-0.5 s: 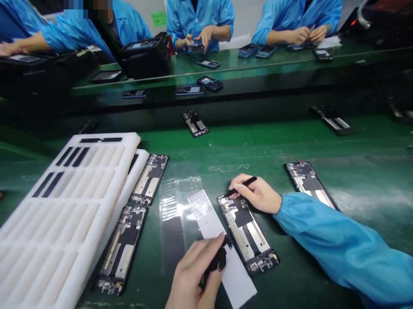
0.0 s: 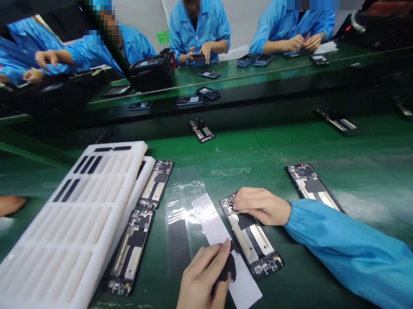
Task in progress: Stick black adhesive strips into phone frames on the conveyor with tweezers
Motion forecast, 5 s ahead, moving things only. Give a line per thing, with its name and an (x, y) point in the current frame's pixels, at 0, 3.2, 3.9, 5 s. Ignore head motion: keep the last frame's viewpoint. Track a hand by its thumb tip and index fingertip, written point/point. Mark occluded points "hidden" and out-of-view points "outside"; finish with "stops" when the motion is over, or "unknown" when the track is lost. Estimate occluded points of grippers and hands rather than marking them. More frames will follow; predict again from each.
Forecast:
black tweezers: (236, 203) (214, 184) (195, 206) (191, 218)
small black plastic cover piece: hidden (171, 234) (170, 242) (154, 240)
left hand: (217, 270)/(230, 244) (158, 242)/(171, 227) (160, 254)/(180, 230) (158, 239)/(174, 227)
right hand: (242, 211)/(234, 215) (214, 156)/(209, 180) (186, 203)/(190, 217) (189, 212)/(179, 218)

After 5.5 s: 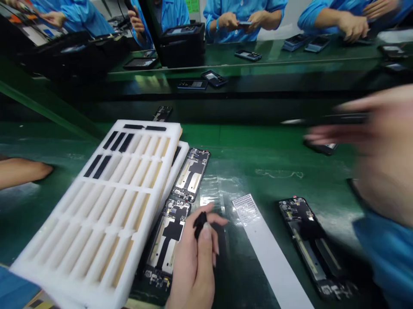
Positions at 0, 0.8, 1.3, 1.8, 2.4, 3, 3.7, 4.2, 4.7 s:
black tweezers: (336, 118) (257, 158) (265, 171) (266, 178) (276, 201) (283, 218) (278, 209) (324, 197) (323, 202)
small black plastic cover piece: (200, 225) (218, 205) (228, 194) (228, 195) (219, 207) hidden hidden (246, 235) (282, 257)
left hand: (204, 229)/(207, 211) (210, 206)/(225, 184) (232, 191)/(238, 185) (232, 195)/(241, 190) (227, 212)/(228, 193) (223, 257)/(248, 233) (226, 257)/(249, 231) (244, 239)/(248, 213) unknown
right hand: (301, 138)/(281, 145) (250, 150)/(246, 163) (257, 167)/(249, 178) (261, 174)/(250, 183) unknown

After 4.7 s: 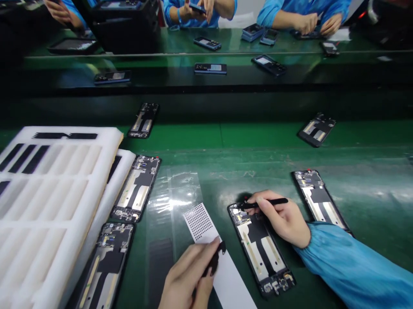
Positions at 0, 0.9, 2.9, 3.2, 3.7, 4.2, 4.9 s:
black tweezers: (265, 203) (314, 271) (285, 242) (196, 227) (187, 246) (195, 266) outside
black phone frame: (261, 247) (260, 238) (236, 136) stops
small black plastic cover piece: (225, 270) (292, 294) hidden hidden hidden hidden hidden
small black plastic cover piece: hidden hidden (148, 273) (152, 276) (153, 283) (153, 292) (165, 295)
right hand: (257, 200)/(249, 207) (313, 274)/(306, 276) (262, 236)/(261, 204) (195, 208)/(190, 229) (184, 243)/(179, 249) unknown

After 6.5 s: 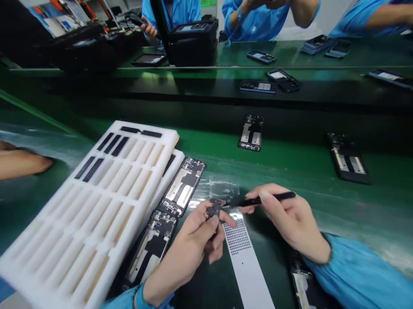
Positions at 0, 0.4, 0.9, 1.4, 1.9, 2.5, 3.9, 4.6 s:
black tweezers: (259, 200) (262, 220) (263, 226) (331, 204) (276, 251) (275, 252) (342, 249) (394, 286)
black phone frame: (307, 283) (307, 283) (307, 283) (307, 283) (307, 283) (307, 283) (307, 283) (328, 307)
small black plastic cover piece: (214, 213) (221, 231) (219, 234) (204, 225) hidden hidden (273, 292) outside
left hand: (219, 214)/(226, 212) (226, 232)/(239, 234) (222, 232)/(239, 243) (214, 231)/(219, 214) (217, 277)/(238, 259) (214, 277)/(236, 256) (257, 301)/(279, 272) outside
right hand: (257, 190)/(245, 199) (256, 211)/(244, 221) (257, 220)/(246, 225) (319, 201)/(305, 206) (272, 255)/(260, 254) (271, 258)/(257, 256) (332, 245)/(310, 237) (366, 255)/(335, 245)

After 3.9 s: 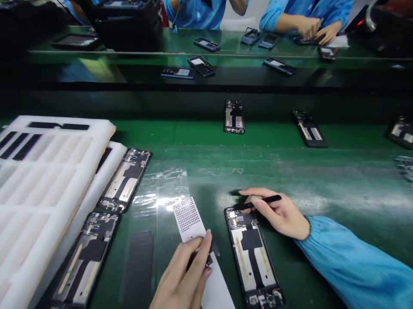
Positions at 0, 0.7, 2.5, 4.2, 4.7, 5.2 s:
black tweezers: (259, 202) (292, 218) hidden hidden hidden (211, 171)
black phone frame: (253, 257) (256, 252) (256, 207) (316, 126) stops
small black plastic cover piece: (208, 255) (284, 301) (273, 242) hidden hidden hidden
left hand: (196, 268)/(212, 236) outside/(286, 297) unknown
right hand: (253, 201)/(240, 199) (277, 202)/(258, 200) (275, 208)/(277, 213) (253, 173)/(243, 166) (260, 165)/(259, 156) (218, 142)/(205, 174)

